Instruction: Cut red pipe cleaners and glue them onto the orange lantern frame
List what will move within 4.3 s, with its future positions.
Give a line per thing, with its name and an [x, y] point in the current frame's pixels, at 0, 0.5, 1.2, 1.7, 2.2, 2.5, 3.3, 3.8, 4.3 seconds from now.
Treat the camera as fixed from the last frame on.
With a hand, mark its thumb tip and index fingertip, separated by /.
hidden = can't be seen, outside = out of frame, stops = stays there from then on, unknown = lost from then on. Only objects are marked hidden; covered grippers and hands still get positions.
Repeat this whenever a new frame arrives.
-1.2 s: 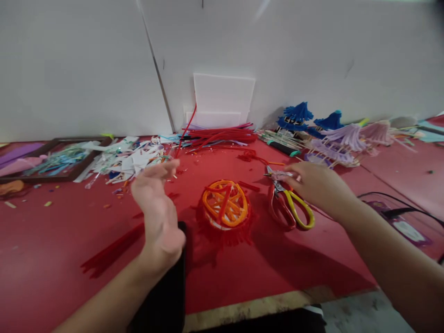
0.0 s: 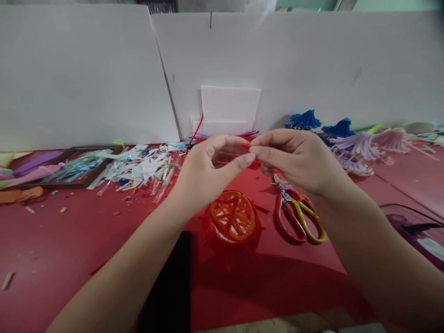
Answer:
short red pipe cleaner piece: [250, 148] [252, 154] [248, 162] [253, 172] [262, 157] [252, 211] [249, 209] [246, 210] [243, 211]
left hand: [253, 156]/[251, 148] [250, 155]/[248, 158] [242, 155]/[233, 159] [242, 161]/[235, 165] [232, 144]/[241, 137] [225, 174]/[231, 163] [233, 210]/[235, 194] [236, 209]/[234, 197] [235, 209]/[233, 198]
right hand: [252, 150]/[249, 152] [252, 157]/[253, 161] [258, 169]/[260, 172] [266, 180]/[271, 180] [283, 181]/[279, 185] [272, 222]/[269, 228] [270, 219]/[262, 226] [265, 224]/[259, 226] [264, 225]/[256, 230]

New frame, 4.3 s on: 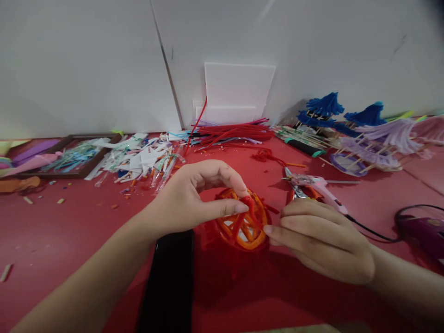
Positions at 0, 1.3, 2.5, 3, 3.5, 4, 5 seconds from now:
orange and red lantern frame: [241, 226] [241, 226] [241, 226] [241, 226] [252, 222] [256, 222] [252, 218]
short red pipe cleaner piece: [255, 214] [251, 207] [254, 208] [254, 208] [266, 209] [266, 211] [261, 216]
left hand: [245, 212]/[242, 198] [241, 205]/[240, 195] [244, 205]/[243, 197] [245, 203]/[243, 197] [242, 191]/[243, 190] [277, 257]/[260, 175] [267, 254]/[243, 170]
right hand: [280, 231]/[268, 236] [263, 201]/[262, 204] [263, 200]/[259, 209] [260, 203]/[259, 211] [296, 187]/[302, 196] [321, 161]/[327, 173] [282, 240]/[276, 238]

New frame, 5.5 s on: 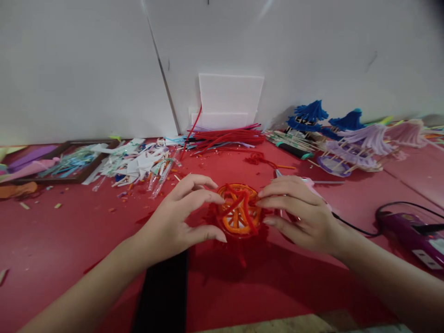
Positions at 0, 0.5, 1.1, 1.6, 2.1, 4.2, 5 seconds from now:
pink hot glue gun: [307, 182] [307, 182] [307, 182] [308, 184] [348, 147] [310, 229] [305, 222]
short red pipe cleaner piece: [247, 212] [244, 211] [242, 207] [242, 209] [240, 212] [240, 212] [226, 203]
left hand: [225, 237]/[222, 205] [224, 229]/[223, 208] [224, 243]/[221, 198] [222, 236]/[219, 195] [210, 189]/[201, 191] [206, 209]/[234, 175] [230, 191]/[241, 184]
right hand: [266, 215]/[259, 208] [262, 219]/[254, 212] [304, 180]/[301, 166] [312, 194]/[322, 204] [316, 164]/[323, 168] [293, 219]/[283, 208] [288, 215]/[284, 211]

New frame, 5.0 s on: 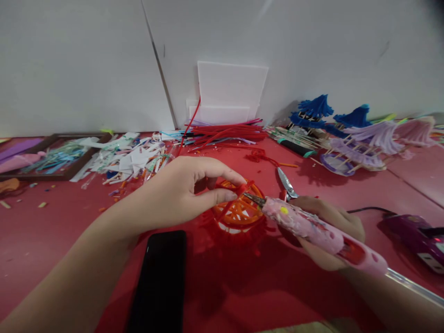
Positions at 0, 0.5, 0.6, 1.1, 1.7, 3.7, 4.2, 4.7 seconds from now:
pink hot glue gun: [316, 229] [322, 232] [323, 232] [324, 230] [328, 230] [358, 228] hidden hidden
short red pipe cleaner piece: [228, 207] [228, 207] [228, 208] [229, 208] [227, 210] [236, 215] stops
left hand: [233, 194]/[244, 186] [236, 195]/[242, 189] [236, 194]/[242, 189] [237, 196]/[241, 189] [236, 197]/[238, 186] [189, 169]/[208, 162] [181, 155]/[189, 156] [187, 169]/[180, 152]
right hand: [294, 220]/[290, 215] [296, 217]/[296, 218] [296, 219]/[294, 217] [307, 218]/[304, 218] [316, 222]/[311, 222] [359, 232]/[340, 227] unknown

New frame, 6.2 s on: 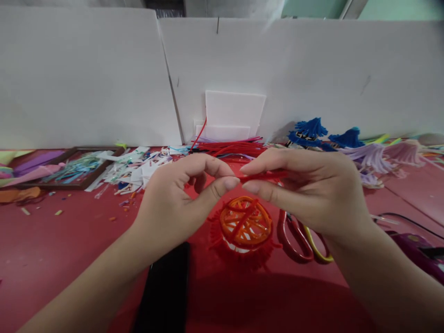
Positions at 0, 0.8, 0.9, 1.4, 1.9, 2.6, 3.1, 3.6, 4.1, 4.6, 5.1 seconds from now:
short red pipe cleaner piece: [260, 177] [240, 198] [241, 200] [254, 181] [273, 216] [269, 220] [265, 219] [263, 219] [264, 221] [262, 221] [259, 219]
left hand: [232, 177]/[228, 183] [223, 186]/[222, 192] [223, 187]/[222, 195] [228, 183]/[232, 175] [248, 227]/[246, 190] [246, 217]/[243, 189] stops
right hand: [247, 182]/[243, 176] [264, 205]/[250, 211] [269, 206]/[251, 212] [287, 188]/[284, 199] [289, 227]/[293, 238] [282, 232]/[281, 238] [279, 235]/[277, 241] [281, 234]/[273, 237] [281, 238]/[279, 245] [280, 241]/[273, 241] [278, 241]/[273, 240]

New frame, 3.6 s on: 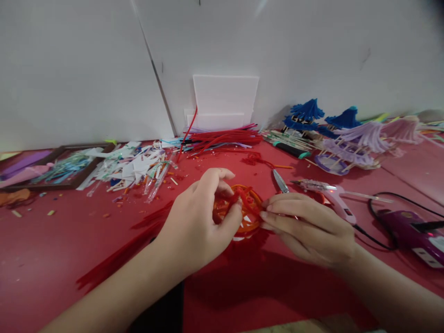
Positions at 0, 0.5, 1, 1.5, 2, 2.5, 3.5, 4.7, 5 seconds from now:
orange and red lantern frame: [240, 216] [242, 216] [243, 217] [240, 217] [243, 219] [246, 221] [247, 217] [247, 220] [248, 221]
short red pipe cleaner piece: [252, 205] [253, 208] [251, 208] [249, 206] [254, 208] [252, 202] [255, 206] [257, 213] [259, 216]
left hand: [232, 205]/[232, 179] [232, 206]/[233, 183] [232, 206]/[234, 182] [232, 205]/[233, 180] [234, 208]/[233, 183] [238, 209]/[239, 211] [234, 205]/[239, 207] [244, 208]/[240, 206] [245, 207]/[241, 206]
right hand: [271, 220]/[262, 223] [271, 223]/[267, 231] [269, 227]/[262, 227] [268, 227]/[262, 225] [272, 211]/[269, 211] [258, 202]/[259, 210] [271, 219]/[265, 212] [265, 227]/[264, 224] [268, 227]/[268, 224]

